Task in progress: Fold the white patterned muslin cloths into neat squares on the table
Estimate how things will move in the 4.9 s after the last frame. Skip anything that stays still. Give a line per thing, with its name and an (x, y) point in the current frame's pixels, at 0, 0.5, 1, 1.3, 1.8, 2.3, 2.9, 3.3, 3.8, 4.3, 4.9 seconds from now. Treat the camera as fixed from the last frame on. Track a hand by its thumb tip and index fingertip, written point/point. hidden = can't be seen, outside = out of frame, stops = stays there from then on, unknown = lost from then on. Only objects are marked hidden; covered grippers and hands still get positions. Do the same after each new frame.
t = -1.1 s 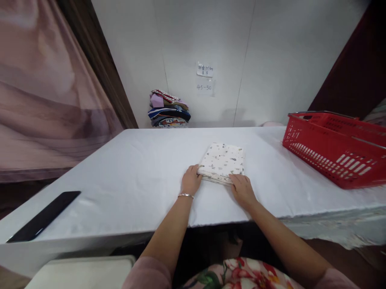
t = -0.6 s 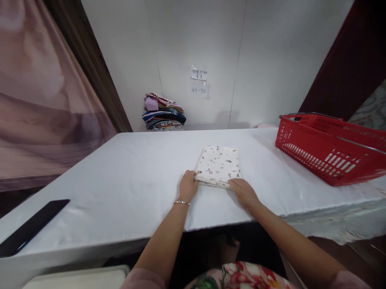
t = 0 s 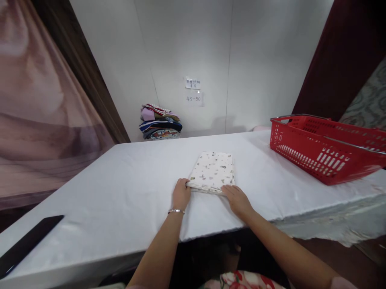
folded white patterned muslin cloth stack: (213, 172) (213, 172) (213, 172) (213, 172) (213, 172) (213, 172) (212, 172) (210, 170) (209, 179) stops
left hand: (187, 187)/(191, 183) (188, 187)/(191, 183) (188, 187)/(191, 183) (188, 188)/(191, 183) (191, 174)/(191, 174) (194, 179)/(193, 173) (194, 179)/(194, 173) (196, 178)/(191, 173) (195, 189)/(189, 185) (195, 189)/(190, 184) (196, 200)/(198, 198)
right hand: (232, 196)/(220, 189) (221, 189)/(219, 181) (218, 183)/(219, 175) (220, 177)/(224, 170) (216, 167)/(222, 160) (220, 163)/(226, 158) (223, 166)/(225, 161) (229, 182)/(233, 170) (230, 182)/(235, 171) (230, 183)/(234, 172) (224, 203)/(218, 191)

